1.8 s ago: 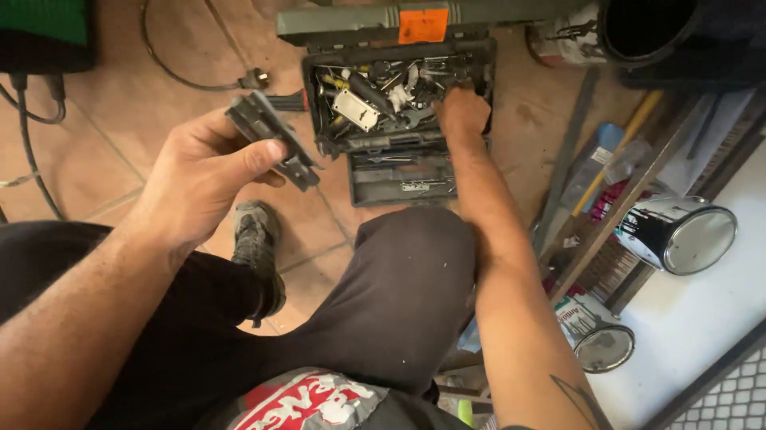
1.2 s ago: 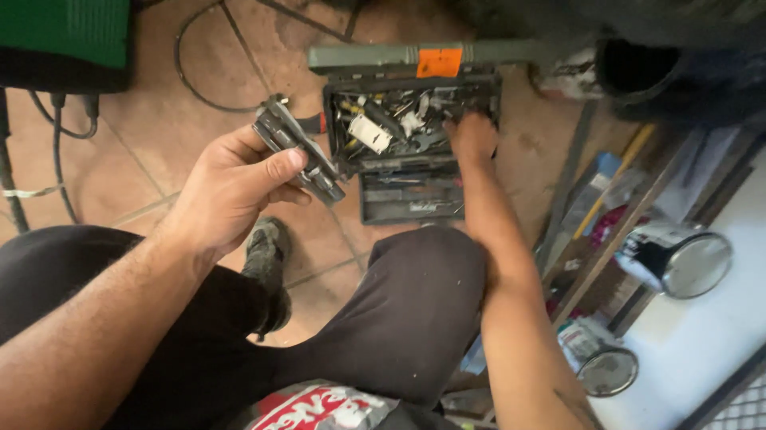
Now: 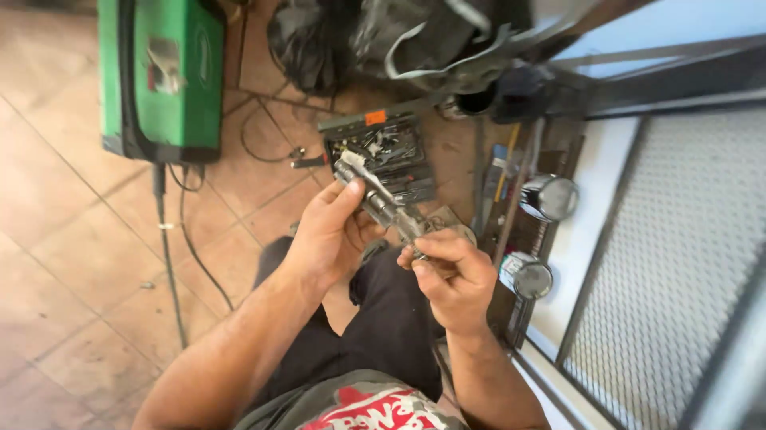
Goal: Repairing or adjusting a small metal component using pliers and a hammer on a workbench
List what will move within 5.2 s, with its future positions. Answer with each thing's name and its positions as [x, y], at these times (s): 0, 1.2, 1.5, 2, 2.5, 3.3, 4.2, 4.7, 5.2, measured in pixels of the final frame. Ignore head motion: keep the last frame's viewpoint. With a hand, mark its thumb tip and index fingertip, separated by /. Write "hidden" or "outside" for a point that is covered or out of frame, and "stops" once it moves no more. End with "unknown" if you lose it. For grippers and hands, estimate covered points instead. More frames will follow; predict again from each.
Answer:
dark metal hinge: [381, 201] outside outside outside outside outside outside outside outside
thin metal punch: [420, 254] hidden hidden outside outside outside hidden hidden hidden
left hand: [360, 186]/[365, 184] outside outside outside outside outside outside outside outside

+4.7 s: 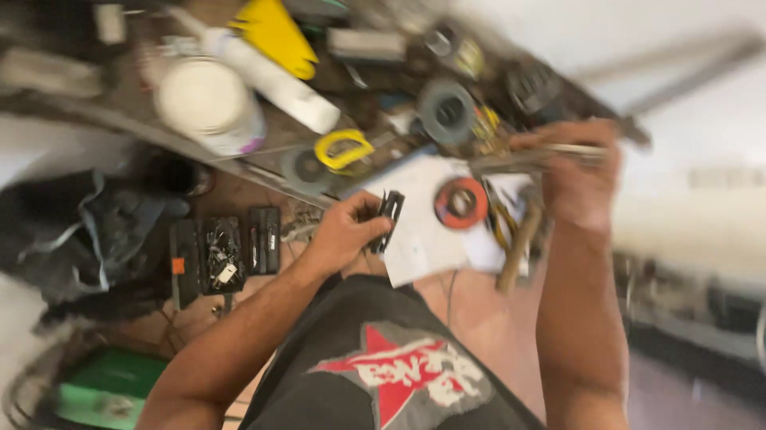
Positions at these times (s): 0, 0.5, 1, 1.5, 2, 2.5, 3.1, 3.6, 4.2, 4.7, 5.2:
dark metal hinge: [387, 221] [513, 347] [501, 300] [521, 285] [524, 289] [527, 289] hidden hidden hidden hidden hidden
silver locking pliers: [539, 156] [542, 387] [546, 370] [486, 328] [483, 299] [513, 319] [543, 319] [546, 316] [549, 313] [556, 318] [560, 319]
left hand: [392, 225]/[387, 213] [510, 365]/[512, 356] [501, 310]/[493, 290] [505, 289]/[518, 277] [509, 284]/[508, 282] [526, 323]/[513, 330] [584, 319]/[554, 344] [585, 318]/[565, 332] [580, 309]/[569, 325] [597, 321]/[578, 334] [590, 314]/[572, 325]
right hand: [549, 163]/[542, 145] [550, 423]/[522, 383] [539, 377]/[528, 376] [477, 340]/[475, 337] [474, 313]/[481, 302] [514, 341]/[513, 334] [523, 369]/[529, 357] [530, 374]/[527, 363] [528, 373]/[541, 366] [557, 378]/[520, 373] [581, 391]/[538, 370]

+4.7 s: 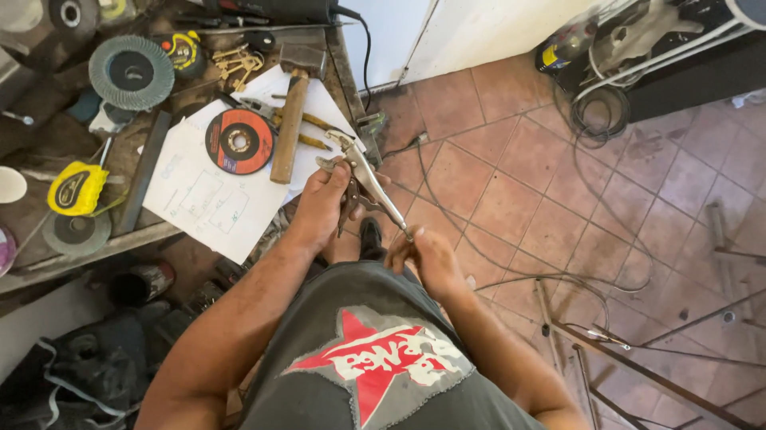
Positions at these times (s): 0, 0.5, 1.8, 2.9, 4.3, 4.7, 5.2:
silver locking pliers: [361, 177] [358, 176] [385, 214] [386, 209] [340, 178] stops
left hand: [355, 156]/[365, 180] [350, 153]/[358, 175] [346, 183]/[342, 174] [373, 201]/[368, 187] [324, 165]/[357, 168] stops
right hand: [420, 226]/[392, 247] [432, 224]/[390, 235] [364, 244]/[364, 239] [368, 238]/[360, 220] [389, 236]/[382, 234] [389, 246]/[388, 230] [384, 246]/[393, 232]

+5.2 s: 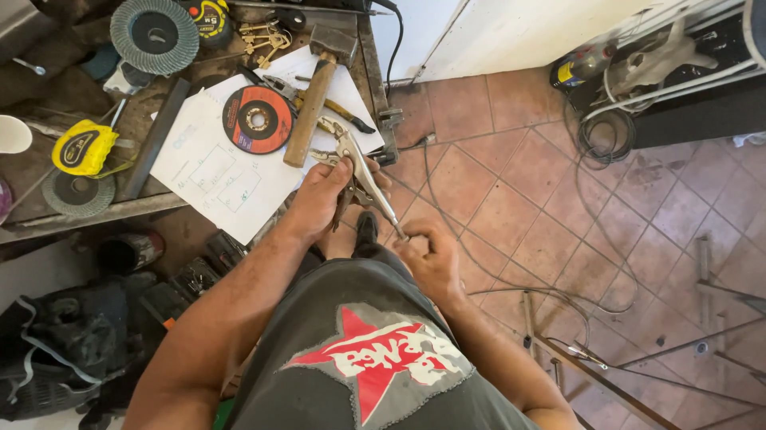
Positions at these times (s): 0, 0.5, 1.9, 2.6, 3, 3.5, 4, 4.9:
silver locking pliers: [359, 172] [404, 211] [373, 190] stops
left hand: [349, 158]/[381, 167] [407, 213]/[394, 214] [380, 193]/[374, 194] [384, 193]/[377, 196] [384, 195]/[376, 198] [380, 198]/[375, 190] [391, 211]/[381, 198] [389, 193]/[383, 206]
right hand: [395, 243]/[405, 231] [384, 251]/[380, 248] [361, 233]/[371, 199] [372, 253]/[371, 248] [379, 249]/[382, 248] [360, 225]/[365, 191] [366, 216]/[360, 198] [374, 249]/[370, 246]

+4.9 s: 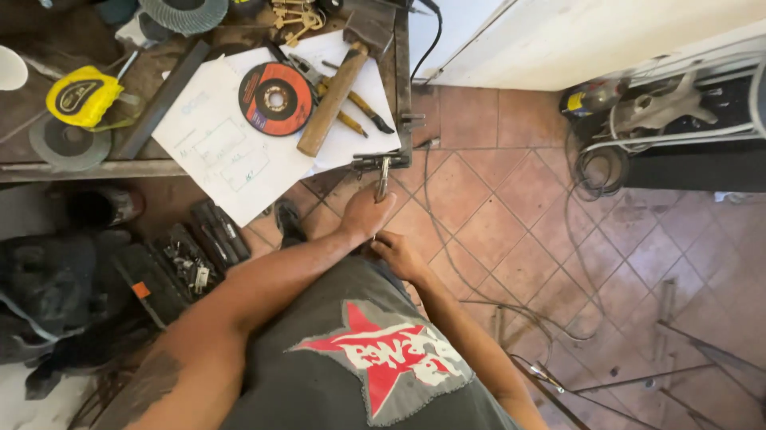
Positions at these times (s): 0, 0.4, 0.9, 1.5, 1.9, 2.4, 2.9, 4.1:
left hand: [397, 192]/[387, 204] [397, 191]/[385, 203] [399, 192]/[388, 204] [396, 191]/[387, 204] [398, 204]/[394, 196] [399, 201]/[390, 204] [397, 201]/[387, 208] [355, 206]/[354, 198]
right hand: [369, 245]/[366, 241] [374, 247]/[383, 244] [375, 246]/[377, 246] [363, 238]/[371, 209] [371, 232]/[377, 212] [374, 246]/[386, 243] [367, 236]/[385, 203] [406, 202]/[404, 196]

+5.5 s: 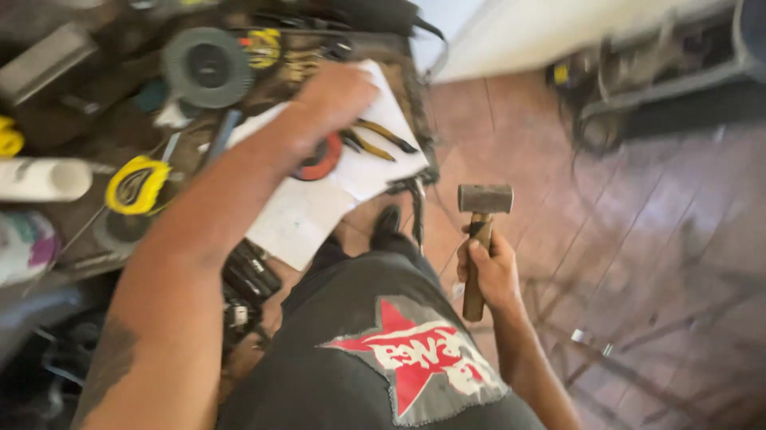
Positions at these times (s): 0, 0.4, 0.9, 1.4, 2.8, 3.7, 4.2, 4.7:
wooden-handled hammer: [480, 236] [493, 239] [478, 214] [468, 199] [474, 193] [466, 199] [487, 188] [458, 200]
left hand: [364, 100]/[361, 101] [461, 166]/[463, 160] [463, 171]/[462, 162] [459, 170]/[470, 152] [452, 179]/[440, 170] [451, 182]/[441, 174] stops
right hand: [471, 241]/[466, 232] [499, 240]/[494, 232] [494, 213]/[486, 207] [487, 198]/[492, 204] [494, 192]/[497, 198] [484, 202]/[487, 205] [503, 184]/[502, 187] [476, 202]/[473, 196]

